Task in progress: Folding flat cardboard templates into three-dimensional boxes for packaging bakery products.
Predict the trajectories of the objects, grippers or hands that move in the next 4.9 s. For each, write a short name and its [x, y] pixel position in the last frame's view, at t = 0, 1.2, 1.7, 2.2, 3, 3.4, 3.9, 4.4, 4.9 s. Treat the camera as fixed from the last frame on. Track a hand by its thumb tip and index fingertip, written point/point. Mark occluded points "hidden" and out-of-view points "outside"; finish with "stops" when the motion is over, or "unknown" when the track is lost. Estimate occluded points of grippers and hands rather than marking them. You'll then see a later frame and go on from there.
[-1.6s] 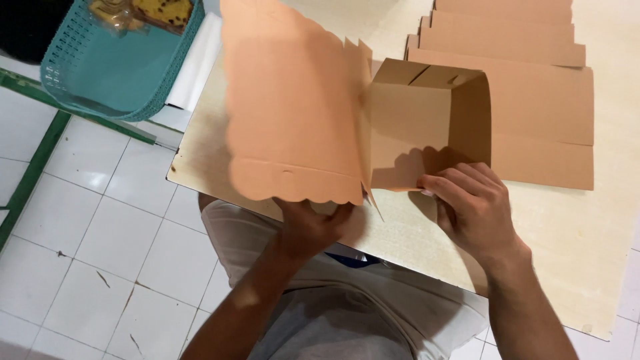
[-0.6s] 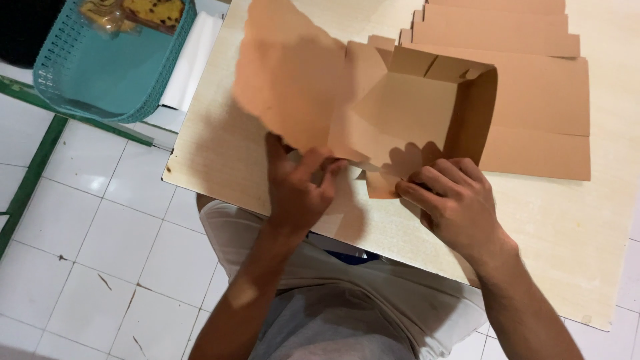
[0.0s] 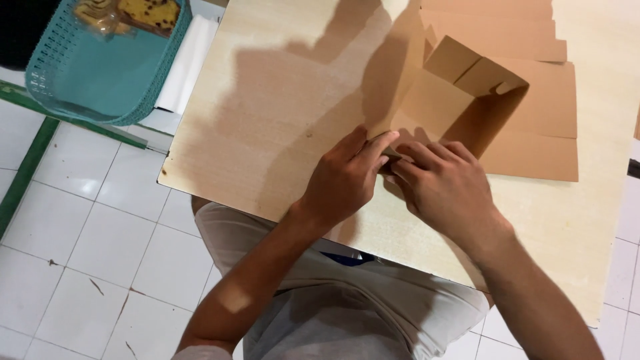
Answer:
brown cardboard box with scalloped lid: [430, 95] [435, 101] [434, 102] [438, 105] [432, 111] [429, 111] [427, 110] [431, 107] [483, 90]
left hand: [387, 154]/[397, 136] [363, 117]/[365, 89] [343, 102]/[360, 102] [364, 110]/[368, 80] [404, 100]/[395, 74] [396, 100]/[397, 60] [393, 96]/[406, 64] [372, 114]/[372, 90] [426, 95]/[403, 40]
right hand: [392, 171]/[396, 168] [396, 164]/[396, 172] [392, 163]/[398, 172] [397, 172]/[395, 177] [407, 173]/[398, 174] [408, 172]/[399, 175] [407, 172]/[398, 174] [404, 171]/[399, 176] [426, 171]/[415, 173]

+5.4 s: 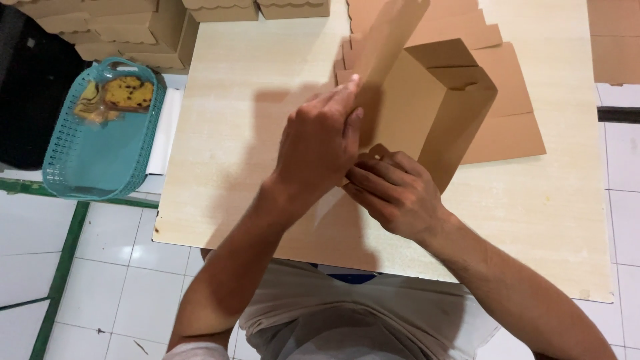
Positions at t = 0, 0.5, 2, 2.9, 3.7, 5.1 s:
brown cardboard box with scalloped lid: [412, 104] [434, 105] [415, 112] [411, 92] [370, 82] [349, 99]
left hand: [360, 112]/[355, 76] [368, 106]/[373, 80] [337, 127]/[338, 144] [327, 179]/[330, 168] [307, 153]/[310, 158] [365, 158]/[357, 156]
right hand: [352, 183]/[344, 184] [360, 174]/[351, 178] [342, 182]/[341, 187] [351, 170]/[351, 178] [358, 167]/[360, 160] [380, 161]/[381, 158]

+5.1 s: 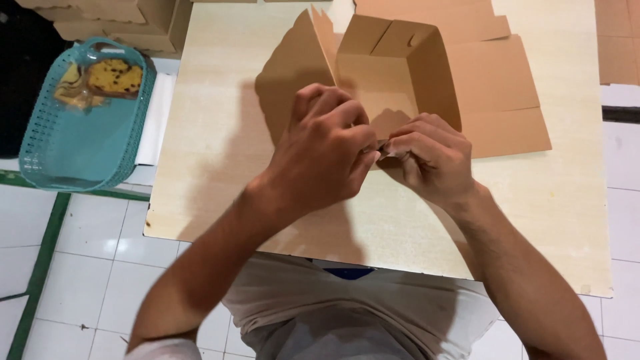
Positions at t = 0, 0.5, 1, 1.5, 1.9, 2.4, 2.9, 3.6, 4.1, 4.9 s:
brown cardboard box with scalloped lid: [362, 88] [346, 109] [343, 110] [342, 115] stops
left hand: [376, 151]/[368, 149] [338, 154]/[338, 167] [353, 155]/[346, 159] [363, 138]/[349, 148] [366, 141]/[358, 150] [370, 140]/[372, 145] [370, 142]/[375, 144] [370, 138]/[377, 140] [371, 140]/[375, 145] [372, 139]/[379, 147]
right hand: [394, 155]/[392, 152] [372, 156]/[377, 164] [371, 151]/[373, 166] [377, 160]/[375, 169] [379, 159]/[383, 171] [374, 156]/[378, 169] [381, 152]/[379, 167] [372, 152]/[379, 167] [381, 155]/[380, 167] [378, 150]/[380, 167]

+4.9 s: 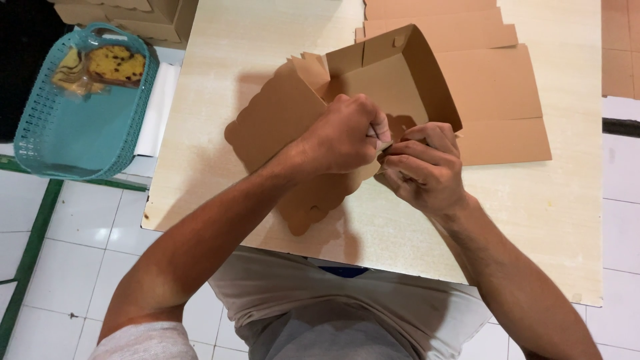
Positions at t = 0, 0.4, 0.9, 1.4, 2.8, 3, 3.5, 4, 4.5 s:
left hand: [377, 141]/[385, 149] [378, 145]/[384, 149] [381, 145]/[385, 150] [378, 145]/[382, 153] [369, 148]/[380, 131] [369, 144]/[381, 130] [370, 146]/[376, 133] [367, 163]/[375, 150] [370, 180]/[379, 153]
right hand: [383, 153]/[385, 170] [377, 152]/[385, 167] [389, 156]/[383, 168] [389, 155]/[381, 165] [378, 160]/[376, 153] [373, 162]/[371, 163] [366, 167]/[372, 168] [366, 163]/[378, 167] [382, 171]/[378, 150]

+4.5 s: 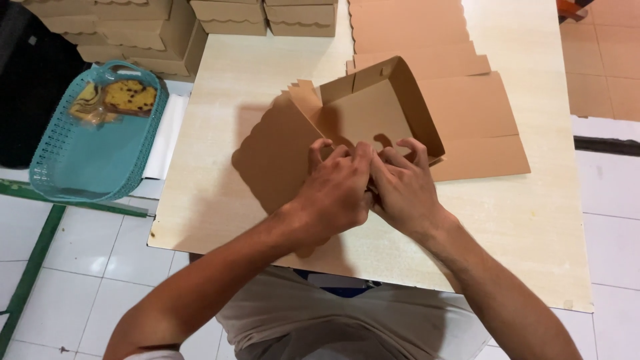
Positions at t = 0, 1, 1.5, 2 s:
brown cardboard box with scalloped lid: [340, 142] [344, 183] [328, 160] [322, 164]
left hand: [362, 194]/[369, 169] [255, 147]/[285, 142] [327, 261]/[349, 235] [288, 219]/[303, 234]
right hand: [373, 186]/[369, 166] [416, 151]/[409, 153] [420, 194]/[395, 165] [350, 214]/[348, 207]

